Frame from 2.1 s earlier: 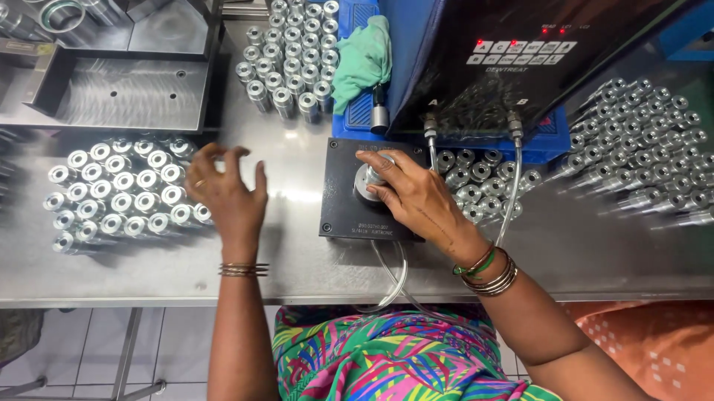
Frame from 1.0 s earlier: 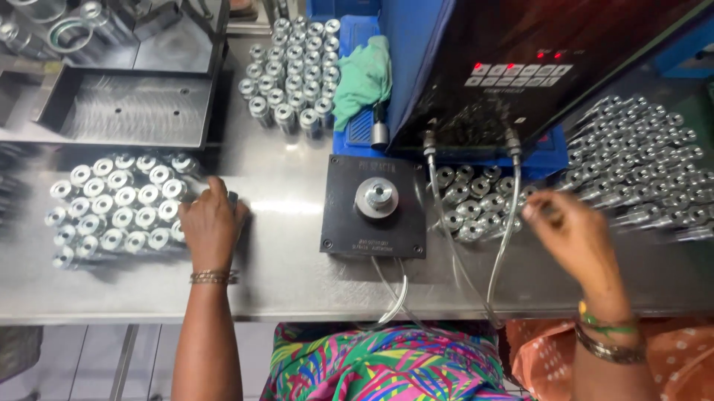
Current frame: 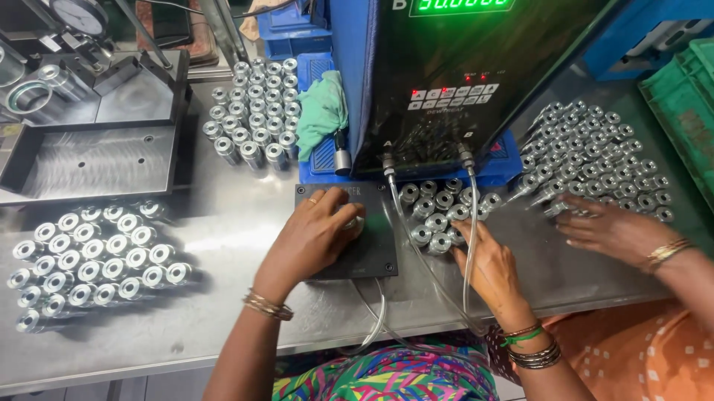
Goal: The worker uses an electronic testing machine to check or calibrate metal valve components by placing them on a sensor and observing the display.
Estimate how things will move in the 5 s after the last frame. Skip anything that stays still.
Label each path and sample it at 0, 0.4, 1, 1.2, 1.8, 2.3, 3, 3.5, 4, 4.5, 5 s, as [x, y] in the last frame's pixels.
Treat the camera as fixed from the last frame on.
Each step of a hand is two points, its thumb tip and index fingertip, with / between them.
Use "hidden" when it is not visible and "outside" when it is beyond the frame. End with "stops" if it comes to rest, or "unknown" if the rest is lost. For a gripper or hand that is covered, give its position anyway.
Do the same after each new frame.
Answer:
silver cylindrical valve component: [353, 223] [348, 217] [347, 211] [289, 191] [225, 225] [147, 267] stops
silver cylindrical valve component: hidden [453, 261] [474, 211] [356, 231] [301, 230] [326, 222] [341, 219] [340, 221] [228, 221] [205, 234] [172, 252]
silver cylindrical valve component: hidden hidden hidden hidden hidden hidden [478, 248] [484, 212] [324, 213] [302, 224] [324, 217]
left hand: [355, 231]/[357, 213] [368, 220]/[346, 208] [365, 209]/[340, 203] [321, 182]/[294, 174] [215, 223]/[202, 222] [363, 208]/[336, 202] [362, 229]/[345, 208] [368, 219]/[344, 205] [264, 212]/[239, 215] [230, 217]/[217, 216] [360, 210]/[332, 203]
right hand: [455, 253]/[456, 223] [441, 269]/[450, 244] [462, 218]/[468, 187] [365, 231]/[362, 197] [328, 229]/[315, 191] [471, 246]/[467, 233] [472, 250]/[477, 231] [483, 209]/[483, 188] [326, 221]/[328, 191] [318, 234]/[307, 200] [471, 185]/[470, 179]

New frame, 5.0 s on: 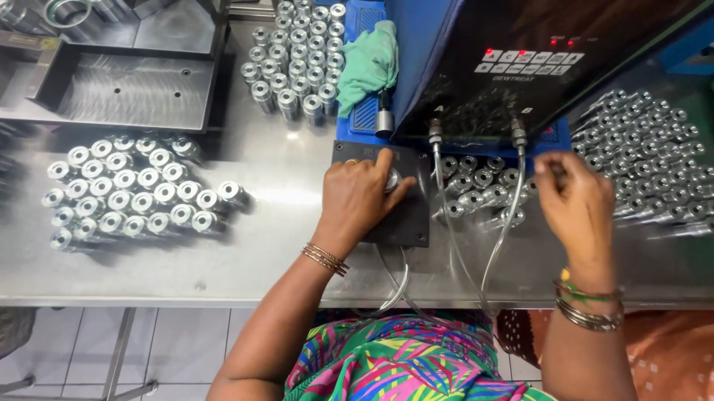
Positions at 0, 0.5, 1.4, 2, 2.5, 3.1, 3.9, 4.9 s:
silver cylindrical valve component: [389, 178] [404, 187] [402, 177] [211, 188] [209, 180] stops
silver cylindrical valve component: hidden [463, 217] [548, 199] [387, 179] [372, 189] [393, 185] [405, 193] [208, 206]
silver cylindrical valve component: hidden hidden hidden hidden hidden hidden [490, 244] [372, 182]
left hand: [411, 179]/[381, 168] [389, 210]/[406, 199] [418, 172]/[389, 168] [263, 192]/[247, 183] [317, 159]/[298, 153] [401, 190]/[392, 179] [402, 203]/[415, 179] [262, 203]/[243, 194]
right hand: [532, 168]/[531, 162] [449, 243]/[451, 211] [526, 202]/[536, 188] [372, 189]/[374, 168] [367, 206]/[364, 170] [473, 236]/[484, 201] [479, 245]/[491, 223] [364, 191]/[363, 162]

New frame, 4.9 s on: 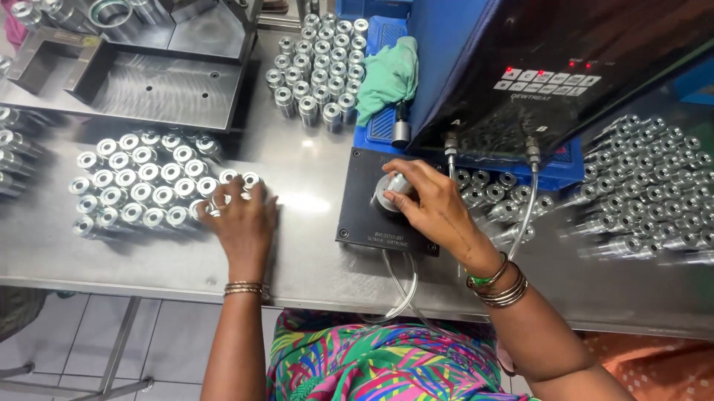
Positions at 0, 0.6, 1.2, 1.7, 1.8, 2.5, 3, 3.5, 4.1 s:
silver cylindrical valve component: [231, 203] [246, 200] stops
silver cylindrical valve component: [396, 186] [393, 191] [410, 191] [408, 191] [406, 189] [313, 161] [289, 182] [267, 199] [267, 199]
silver cylindrical valve component: hidden hidden [525, 240] [560, 243] [574, 240] [399, 186] [384, 192] [402, 184] [405, 194]
left hand: [281, 204]/[264, 194] [376, 159]/[353, 155] [411, 206]/[414, 195] [422, 200]/[409, 181] [416, 205]/[414, 190] [341, 159]/[316, 158] [293, 185]/[277, 175] [423, 189]/[396, 171] [408, 215]/[419, 198]
right hand: [384, 196]/[385, 168] [402, 209]/[404, 175] [506, 256]/[536, 236] [553, 238]/[558, 231] [578, 233]/[576, 225] [389, 198]/[395, 167] [376, 203]/[374, 168] [543, 182]/[553, 173] [535, 225]/[546, 195]

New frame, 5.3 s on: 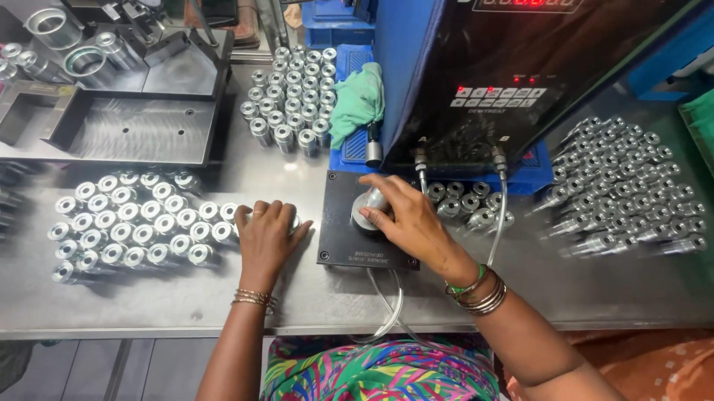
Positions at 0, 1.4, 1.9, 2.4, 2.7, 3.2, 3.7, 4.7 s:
silver cylindrical valve component: [289, 221] [256, 196] stops
silver cylindrical valve component: [376, 200] [375, 202] [378, 205] [386, 204] [395, 212] [365, 177] [277, 221] [278, 215]
silver cylindrical valve component: hidden hidden [494, 223] [540, 228] [551, 213] [428, 195] [396, 203] [400, 204]
left hand: [309, 219]/[286, 217] [392, 210]/[385, 197] [393, 213]/[387, 202] [395, 216]/[390, 193] [397, 217]/[400, 195] [386, 175]/[363, 167] [295, 225]/[275, 214] [400, 221]/[398, 201]
right hand: [362, 214]/[360, 182] [487, 234]/[509, 201] [486, 231]/[505, 206] [529, 226]/[545, 214] [548, 211]/[556, 193] [405, 209]/[409, 179] [371, 221]/[370, 187] [476, 237]/[494, 212]

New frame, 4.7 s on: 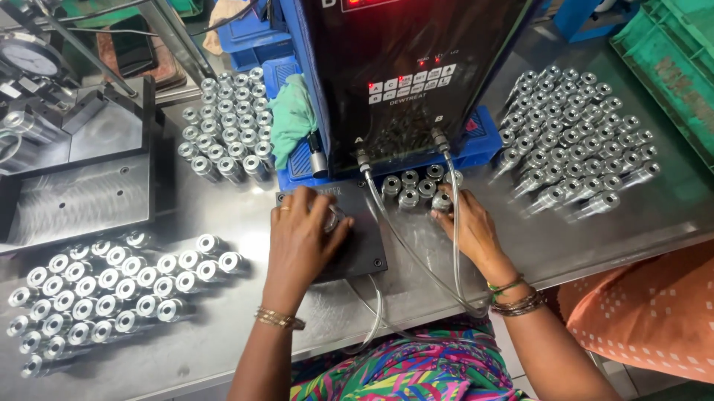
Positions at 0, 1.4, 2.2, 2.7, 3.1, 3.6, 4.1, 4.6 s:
silver cylindrical valve component: [328, 218] hidden [201, 292] stops
silver cylindrical valve component: [442, 203] [308, 222] [320, 227] [323, 225] [313, 211] [247, 300] [210, 301] [210, 301]
silver cylindrical valve component: hidden hidden [447, 181] [483, 182] [422, 178] [316, 216] [314, 223] [311, 218]
left hand: [345, 229]/[335, 211] [240, 259]/[213, 260] [335, 236]/[331, 215] [330, 234]/[338, 220] [337, 207]/[311, 205] [269, 293]/[244, 291] [269, 224]/[252, 222] [327, 214]/[313, 201]
right hand: [435, 215]/[443, 186] [311, 241]/[292, 206] [443, 198]/[450, 165] [471, 183]/[484, 166] [410, 189]/[412, 161] [313, 229]/[304, 203] [311, 246]/[299, 203] [459, 159]/[459, 151]

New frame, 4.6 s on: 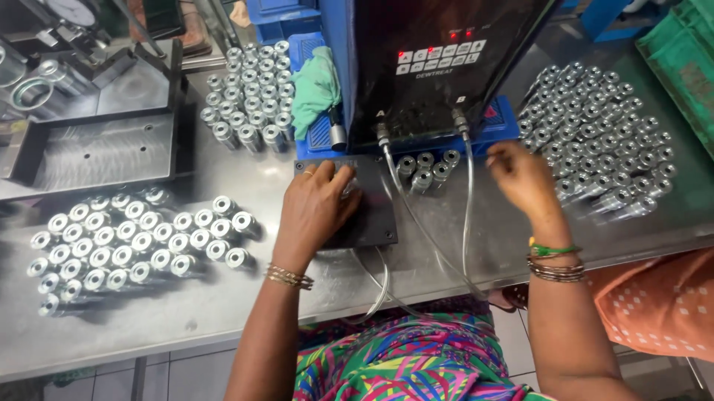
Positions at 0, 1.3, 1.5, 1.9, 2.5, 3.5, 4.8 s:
silver cylindrical valve component: [344, 192] [345, 192] [322, 177] [269, 276] [253, 261] [253, 261] hidden
silver cylindrical valve component: [451, 158] [524, 162] [478, 150] [334, 187] [327, 191] [345, 196] [245, 272]
silver cylindrical valve component: [441, 172] [441, 172] [441, 172] [441, 172] [441, 172] [445, 179] [300, 205]
left hand: [357, 191]/[345, 177] [363, 192]/[336, 186] [349, 172]/[321, 169] [285, 270]/[266, 263] [304, 179]/[288, 174] [363, 204]/[351, 189] [276, 265]/[259, 263]
right hand: [489, 157]/[490, 149] [515, 164]/[528, 147] [467, 157]/[475, 131] [329, 202]/[327, 173] [326, 209]/[318, 171] [436, 190]/[447, 167] [308, 218]/[294, 182]

